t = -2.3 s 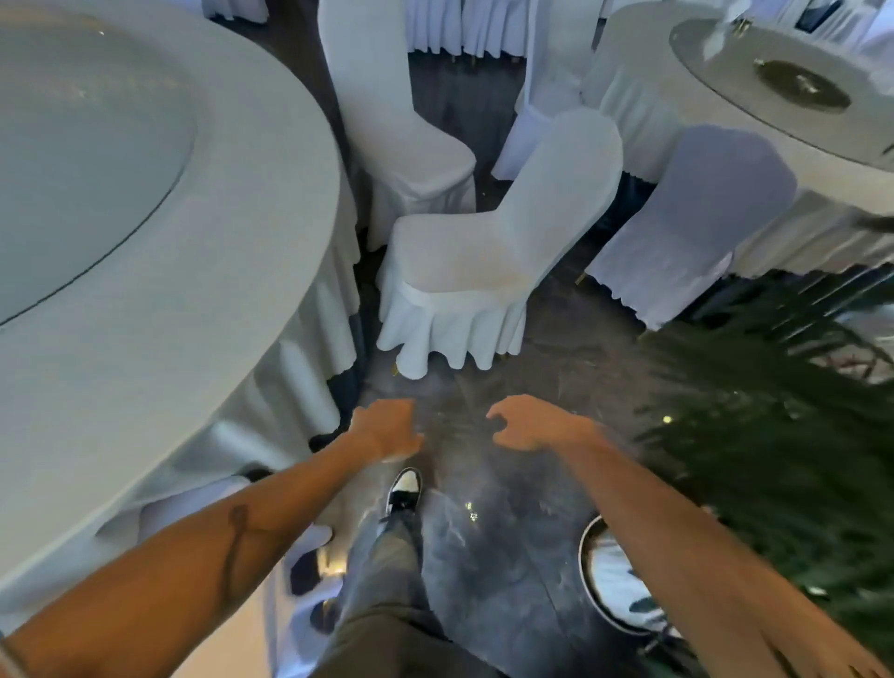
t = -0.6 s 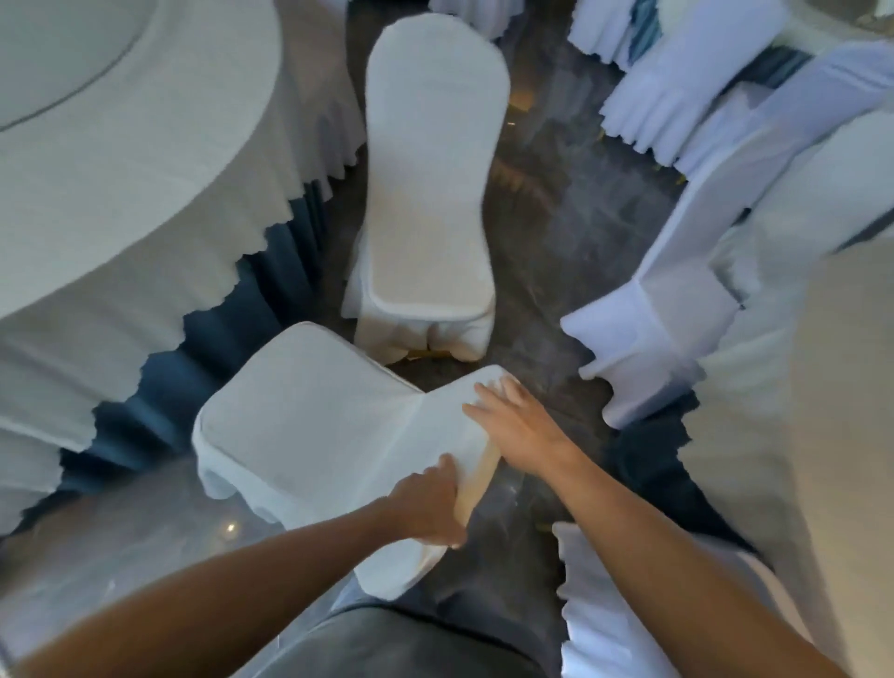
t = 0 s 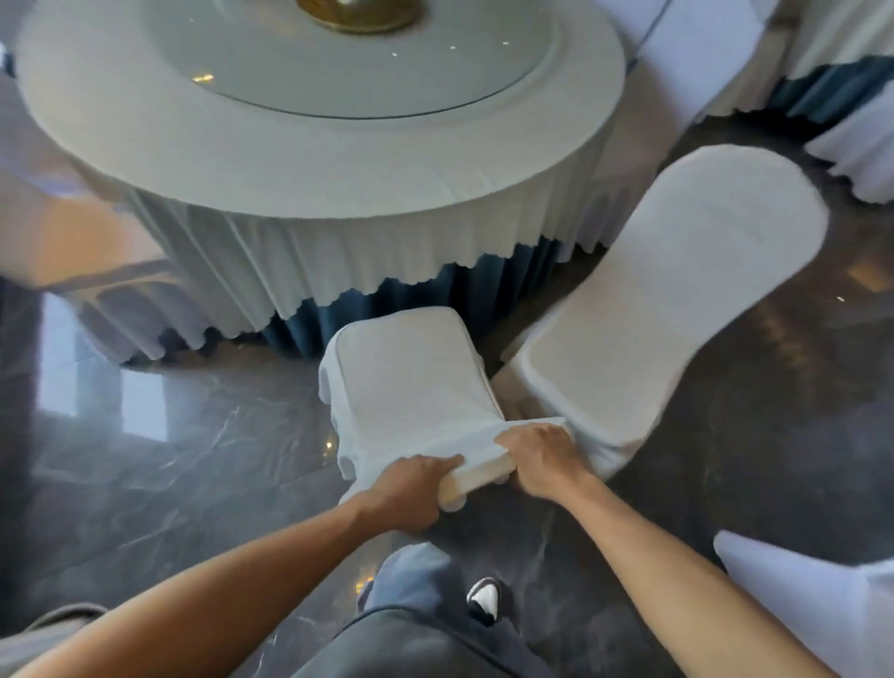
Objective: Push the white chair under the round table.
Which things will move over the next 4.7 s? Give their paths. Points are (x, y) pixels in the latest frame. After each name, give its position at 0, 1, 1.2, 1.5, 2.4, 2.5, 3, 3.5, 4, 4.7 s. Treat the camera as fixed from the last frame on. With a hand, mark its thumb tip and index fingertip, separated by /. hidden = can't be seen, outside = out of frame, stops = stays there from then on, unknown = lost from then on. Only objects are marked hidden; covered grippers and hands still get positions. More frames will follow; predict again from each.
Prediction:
white covered chair: (426, 412) (387, 350) (380, 349) (379, 347) (358, 368) stops
white covered chair: (650, 308) (650, 308) (650, 308) (650, 308) (637, 292) (638, 294) (637, 308) (642, 294) (613, 279) (558, 278)
left hand: (439, 499)/(461, 451) (390, 346)/(403, 330) (395, 348)/(404, 333) (497, 318)/(483, 307) (870, 184)/(790, 187) (866, 183)/(780, 194) (825, 203)/(764, 196) (821, 223)/(770, 198) (739, 255)/(724, 230) (618, 273)/(623, 251)
right hand: (508, 462)/(502, 451) (453, 333)/(447, 326) (467, 329)/(458, 319) (560, 287)/(537, 267) (788, 157)/(756, 150) (785, 163)/(754, 156) (781, 169)/(770, 174) (804, 176)/(798, 177) (767, 225)/(766, 217) (656, 252)/(646, 252)

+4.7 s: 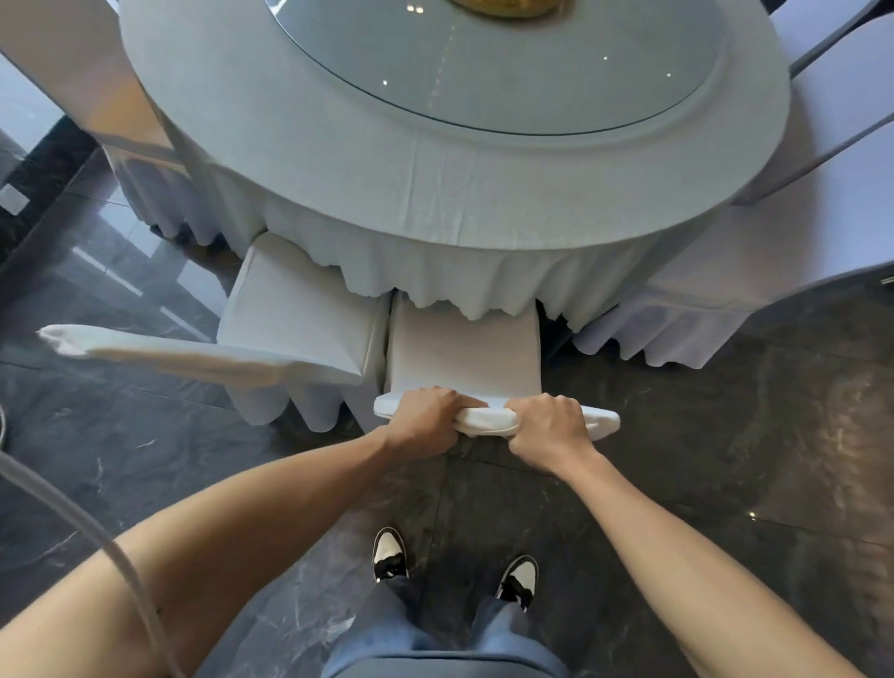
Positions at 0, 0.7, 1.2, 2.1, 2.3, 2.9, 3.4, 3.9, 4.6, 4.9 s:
white covered chair: (279, 335) (279, 335) (279, 335) (277, 335) (278, 329) (266, 312) (255, 303) (315, 292) hidden hidden
white covered chair: (472, 377) (470, 364) (470, 360) (468, 362) (467, 361) (463, 357) (464, 359) (467, 388) stops
left hand: (450, 428)/(488, 402) (419, 389)/(458, 373) (425, 383)/(453, 372) (236, 366)/(254, 360) (238, 352)/(254, 351) (238, 337)/(247, 338) (284, 351)/(289, 338) (495, 349)/(488, 341) (804, 296)/(782, 289) outside/(893, 221)
right hand: (520, 431)/(515, 421) (502, 399)/(497, 388) (491, 394)/(491, 383) (447, 387)/(438, 369) (442, 384)/(442, 374) (436, 382)/(436, 373) (438, 383)/(436, 370) (614, 410)/(598, 389) outside/(890, 327) outside

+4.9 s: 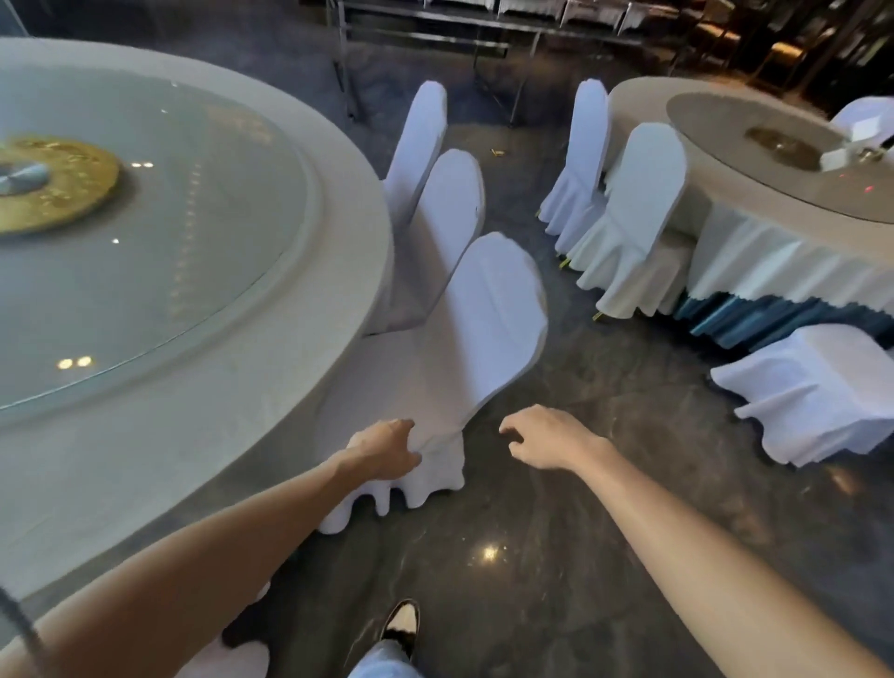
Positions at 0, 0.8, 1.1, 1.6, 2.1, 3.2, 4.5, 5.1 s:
white covered chair: (433, 370) (433, 370) (433, 364) (434, 351) (449, 343) (467, 306) (477, 197) (477, 197)
white covered chair: (433, 238) (433, 238) (433, 238) (446, 228) (447, 222) (450, 211) (453, 171) (453, 162)
left hand: (424, 443)/(417, 411) (550, 253)/(512, 242) (519, 235)/(481, 235) (498, 241)/(490, 246) (500, 251)/(492, 254) (499, 253)/(493, 258) (458, 161)/(444, 161) (455, 164)/(451, 165)
right hand: (516, 434)/(501, 418) (563, 231)/(544, 204) (526, 208)/(505, 196) (489, 191)/(474, 196) (481, 193)/(476, 199) (474, 197)/(469, 200) (443, 112)/(438, 116) (437, 111)/(435, 116)

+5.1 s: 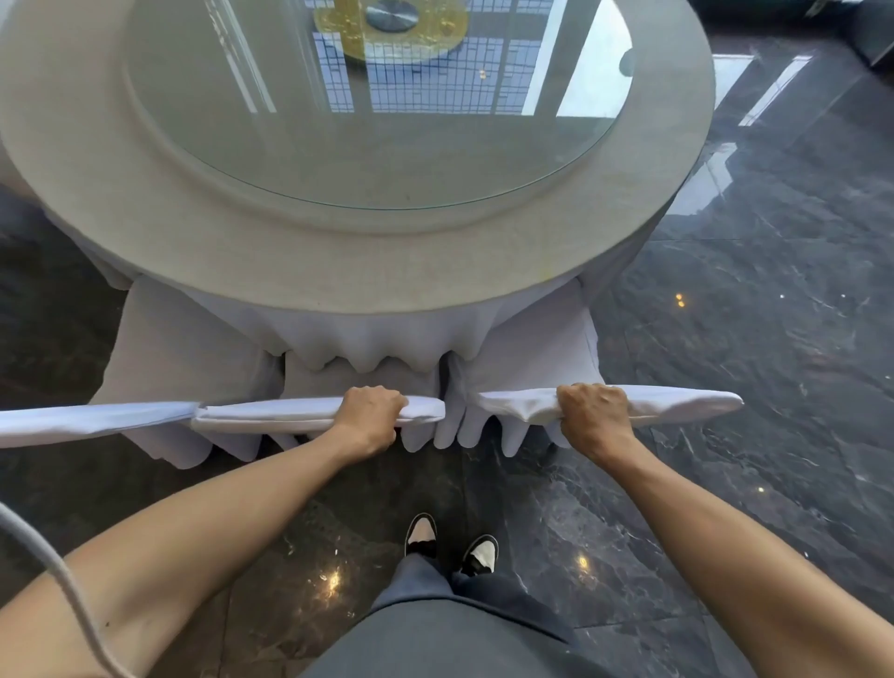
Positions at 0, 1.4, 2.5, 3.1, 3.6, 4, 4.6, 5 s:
white covered chair: (346, 398) (559, 369) hidden hidden hidden hidden hidden hidden
white covered chair: (552, 377) (473, 387) (473, 387) hidden hidden hidden hidden hidden
left hand: (380, 421)/(392, 416) (768, 361)/(728, 334) (818, 71)/(792, 72) outside outside outside outside outside
right hand: (579, 413)/(571, 410) (831, 374)/(804, 357) (854, 88)/(840, 83) outside outside outside outside outside

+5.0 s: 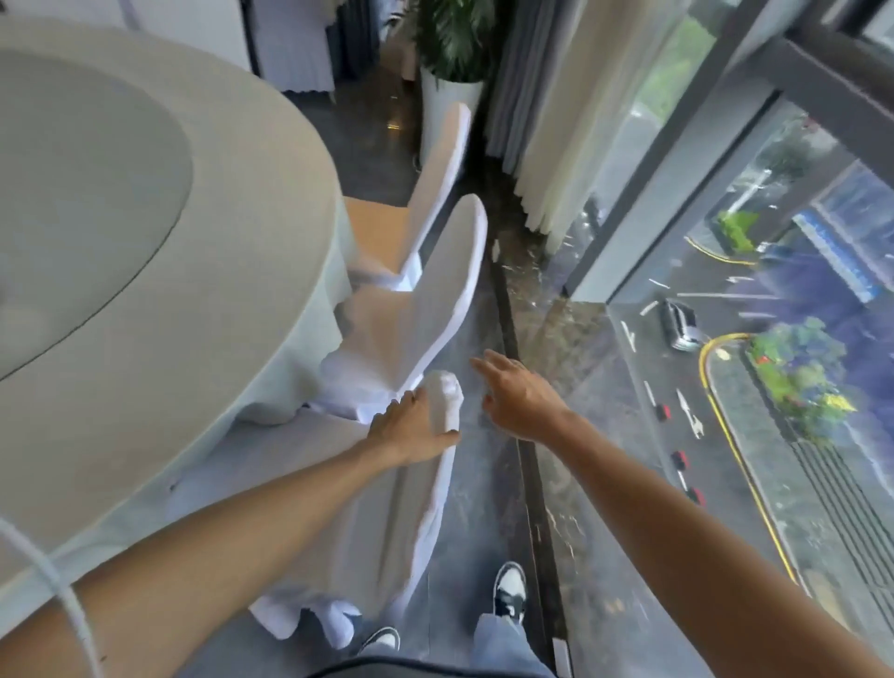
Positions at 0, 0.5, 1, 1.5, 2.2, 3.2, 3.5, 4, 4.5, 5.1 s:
white covered chair: (342, 503) (332, 491) (336, 491) (356, 484) (372, 472) (372, 477) stops
white covered chair: (412, 322) (412, 322) (420, 306) (424, 297) (420, 292) (423, 283) (423, 272) (429, 260) (422, 266) (426, 255)
white covered chair: (405, 217) (405, 217) (405, 217) (405, 217) (405, 217) (405, 217) (405, 217) (419, 184) (416, 184) (408, 168)
left hand: (459, 435)/(425, 395) (473, 405)/(446, 401) (447, 400)/(433, 400) (451, 373)/(441, 376) (458, 350)/(450, 352) (466, 317)/(445, 317) (480, 243)/(455, 241) (474, 200)/(463, 201) (464, 195)/(458, 199) (463, 190)/(456, 194)
right hand: (489, 394)/(473, 354) (493, 315)/(463, 292) (475, 283)/(451, 279) (470, 282)/(462, 284) (470, 265)/(459, 267) (477, 249)/(463, 248) (472, 211)/(447, 197) (460, 159)/(448, 163) (458, 154)/(450, 159) (448, 123)/(442, 130)

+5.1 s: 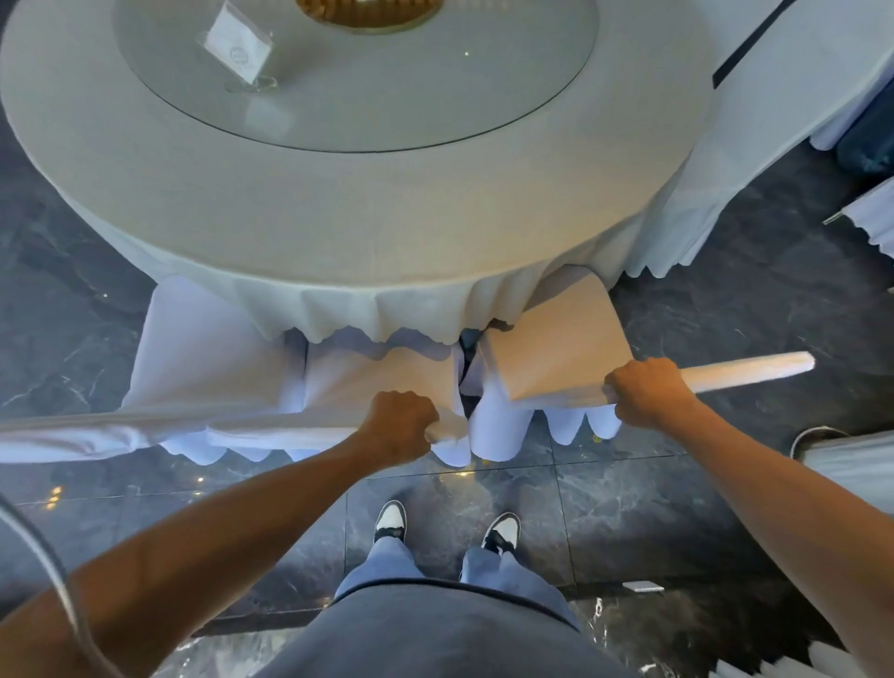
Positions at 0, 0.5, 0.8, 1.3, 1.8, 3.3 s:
white covered chair: (370, 405) (388, 399) (381, 393) (374, 395) (357, 395) (315, 397)
white covered chair: (573, 363) (565, 378) (563, 382) (561, 385) (547, 386) (547, 386)
left hand: (422, 433)/(419, 424) (445, 420)/(450, 411) (437, 422)/(436, 417) (438, 418)/(438, 410) (395, 427)/(408, 403) (144, 430)/(167, 415)
right hand: (622, 398)/(616, 393) (569, 420)/(572, 409) (568, 422)/(567, 412) (567, 430)/(569, 419) (489, 415)/(506, 393) (361, 428)/(349, 415)

